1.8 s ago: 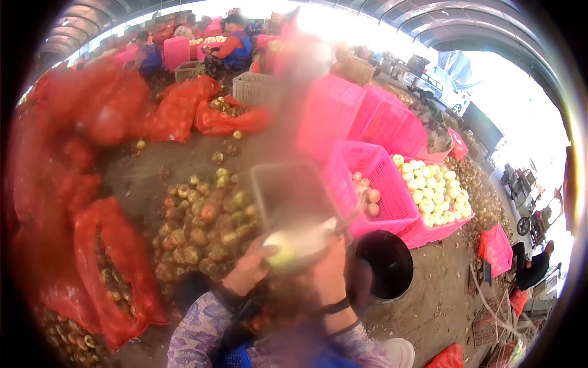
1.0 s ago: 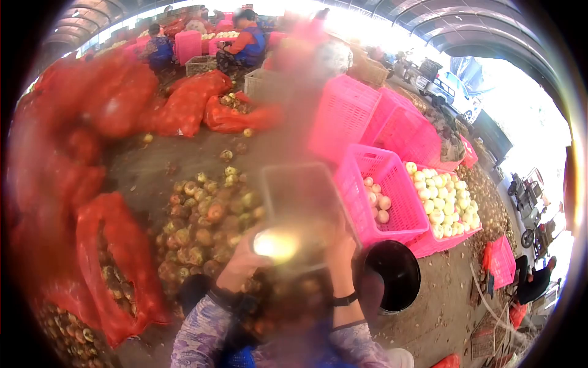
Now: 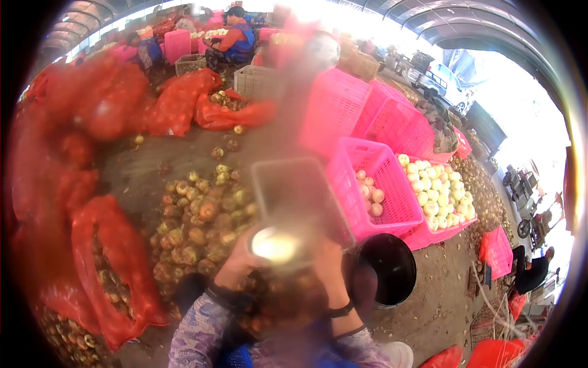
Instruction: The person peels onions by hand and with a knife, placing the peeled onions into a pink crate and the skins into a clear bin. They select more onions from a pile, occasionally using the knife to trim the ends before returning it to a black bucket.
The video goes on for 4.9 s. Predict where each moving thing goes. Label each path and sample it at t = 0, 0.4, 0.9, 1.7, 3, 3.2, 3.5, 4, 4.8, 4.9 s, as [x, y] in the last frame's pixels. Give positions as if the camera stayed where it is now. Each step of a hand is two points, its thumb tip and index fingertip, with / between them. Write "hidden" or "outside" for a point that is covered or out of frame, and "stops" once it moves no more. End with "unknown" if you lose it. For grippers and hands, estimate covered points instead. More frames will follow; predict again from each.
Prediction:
pale peeled onion: [274, 245] [275, 247] [276, 248] [280, 253] [291, 247] [282, 247] [287, 253] [273, 240] [265, 242] [264, 241]
curved knife: hidden [281, 248] [283, 249] [292, 250] [307, 248] hidden hidden hidden [276, 234] [277, 231]
left hand: [270, 261]/[276, 222] [277, 267]/[278, 223] [278, 268]/[279, 225] [282, 273]/[282, 231] [286, 255]/[284, 229] [287, 256]/[283, 232] [285, 258]/[288, 235] [262, 237]/[272, 225] [254, 230]/[267, 227] [253, 229]/[266, 226]
right hand: [310, 245]/[307, 235] [302, 257]/[298, 237] [308, 257]/[308, 235] [301, 265]/[305, 247] [301, 250]/[305, 237] [298, 251]/[303, 242] [305, 261]/[306, 254] [325, 232]/[334, 216] [291, 253]/[297, 233] [291, 253]/[296, 233]

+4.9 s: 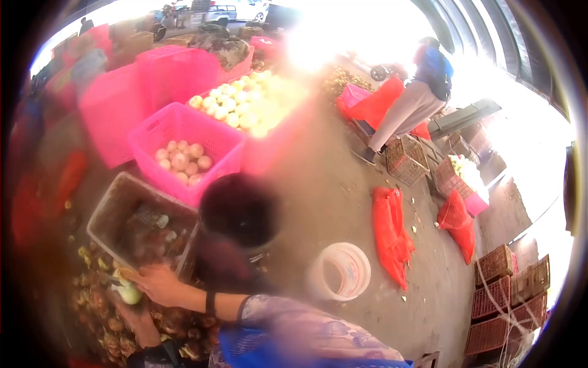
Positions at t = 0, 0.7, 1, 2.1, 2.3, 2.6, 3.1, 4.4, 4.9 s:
pale peeled onion: [128, 288] [118, 290] [114, 293] [122, 300] [124, 304] [119, 305] [118, 300] hidden hidden
curved knife: [112, 280] hidden hidden hidden hidden hidden [123, 295] [156, 211] [159, 219]
left hand: [111, 288]/[119, 273] [106, 300]/[109, 277] [107, 302]/[106, 280] [117, 305]/[113, 284] [121, 311]/[112, 286] [122, 318]/[107, 285] [128, 311]/[105, 283] [95, 286]/[90, 282] [154, 333]/[153, 334]
right hand: [139, 285]/[125, 267] [137, 250]/[141, 245] [132, 289]/[117, 270] [138, 288]/[119, 279] [136, 274]/[126, 270] [139, 254]/[129, 244] [145, 289]/[119, 278] [155, 233]/[153, 233] [148, 234]/[146, 220]

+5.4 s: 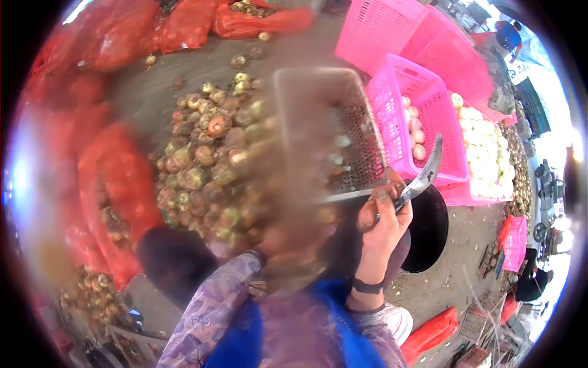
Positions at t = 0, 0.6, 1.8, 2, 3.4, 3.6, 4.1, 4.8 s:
curved knife: [413, 190] [420, 183] [399, 180] hidden hidden hidden hidden hidden
large orange-skinned onion: hidden hidden hidden [260, 194] [247, 164] [245, 163] [229, 165] [181, 161]
left hand: [293, 239]/[296, 226] [323, 233]/[329, 218] [296, 231]/[302, 227] [253, 198]/[259, 188] [234, 161]/[246, 135] [231, 162]/[242, 134] [214, 164]/[230, 134] [157, 165]/[179, 133]
right hand: [383, 188]/[390, 170] [383, 188]/[384, 175] [375, 200]/[379, 184] [397, 192]/[385, 179] [390, 179]/[409, 160] [392, 195]/[412, 173] [328, 181]/[329, 153] [334, 186]/[336, 175]

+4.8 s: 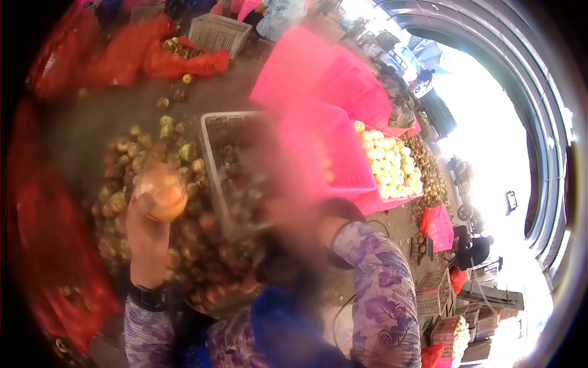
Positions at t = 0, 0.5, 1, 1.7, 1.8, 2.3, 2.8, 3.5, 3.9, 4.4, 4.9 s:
curved knife: hidden hidden [362, 190] hidden hidden hidden hidden [248, 229] [228, 250] [217, 266] hidden
large orange-skinned onion: [162, 193] [160, 196] [167, 198] [172, 195] [172, 195] [172, 195] [171, 192] [149, 188] [110, 182] stops
left hand: [143, 195]/[155, 168] [139, 198]/[148, 173] [150, 200]/[158, 172] [153, 196]/[160, 173] [153, 195]/[160, 172] [156, 196]/[163, 169] [154, 190]/[160, 171] [136, 191]/[145, 167] [94, 183]/[102, 163] [91, 185]/[100, 163] [95, 189]/[101, 164]
right hand: [265, 213]/[265, 204] [301, 153]/[296, 146] [319, 199]/[323, 181] [288, 208]/[297, 186] [285, 210]/[295, 188] [289, 234]/[302, 213] [321, 233]/[325, 228] [280, 233]/[285, 211] [259, 250]/[258, 231] [246, 271]/[241, 250] [243, 279]/[240, 258]

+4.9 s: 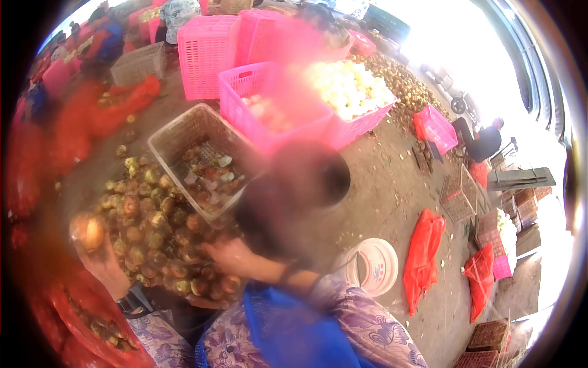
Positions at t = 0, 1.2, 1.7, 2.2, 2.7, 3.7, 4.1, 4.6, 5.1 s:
curved knife: hidden [308, 141] [293, 148] [308, 150] [199, 178] [195, 237] [180, 193] hidden hidden
large orange-skinned onion: [87, 231] [90, 233] [93, 232] [94, 230] [94, 230] [85, 234] [103, 224] [141, 206] [148, 213]
left hand: [76, 239]/[77, 222] [78, 242]/[78, 225] [80, 241]/[83, 224] [83, 240]/[85, 222] [81, 241]/[82, 221] [75, 244]/[75, 227] [88, 232]/[93, 211] [117, 209]/[133, 192] [130, 205]/[142, 192]
right hand: [220, 257]/[207, 239] [258, 169]/[265, 154] [251, 164]/[264, 145] [261, 163]/[273, 134] [225, 179]/[217, 148] [197, 249]/[193, 221] [171, 216]/[162, 199] [152, 211]/[150, 189] [180, 215]/[174, 204]

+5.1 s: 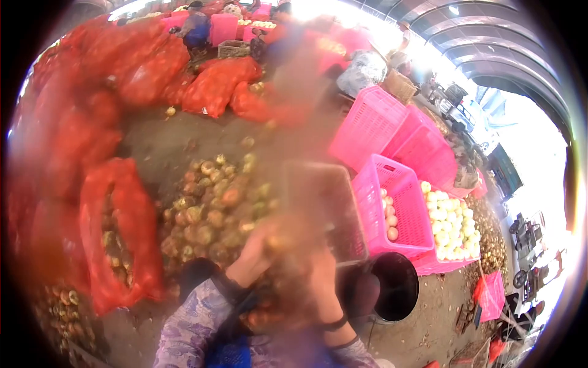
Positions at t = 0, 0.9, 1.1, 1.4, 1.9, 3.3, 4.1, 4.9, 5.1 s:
large orange-skinned onion: [279, 236] [269, 235] [270, 237] [274, 234] [283, 232] [277, 232] [280, 240] [295, 231] [309, 238]
left hand: [270, 217]/[285, 215] [259, 212]/[271, 204] [262, 215]/[274, 209] [266, 212]/[277, 207] [270, 210]/[286, 208] [266, 207]/[281, 204] [270, 213]/[284, 209] [282, 218]/[295, 213] [304, 239]/[304, 214]
right hand: [304, 258]/[306, 247] [309, 275]/[309, 260] [315, 283]/[312, 275] [298, 286]/[298, 277] [301, 275]/[296, 274] [318, 263]/[318, 257] [296, 286]/[297, 278] [309, 253]/[308, 258] [314, 250]/[317, 242]

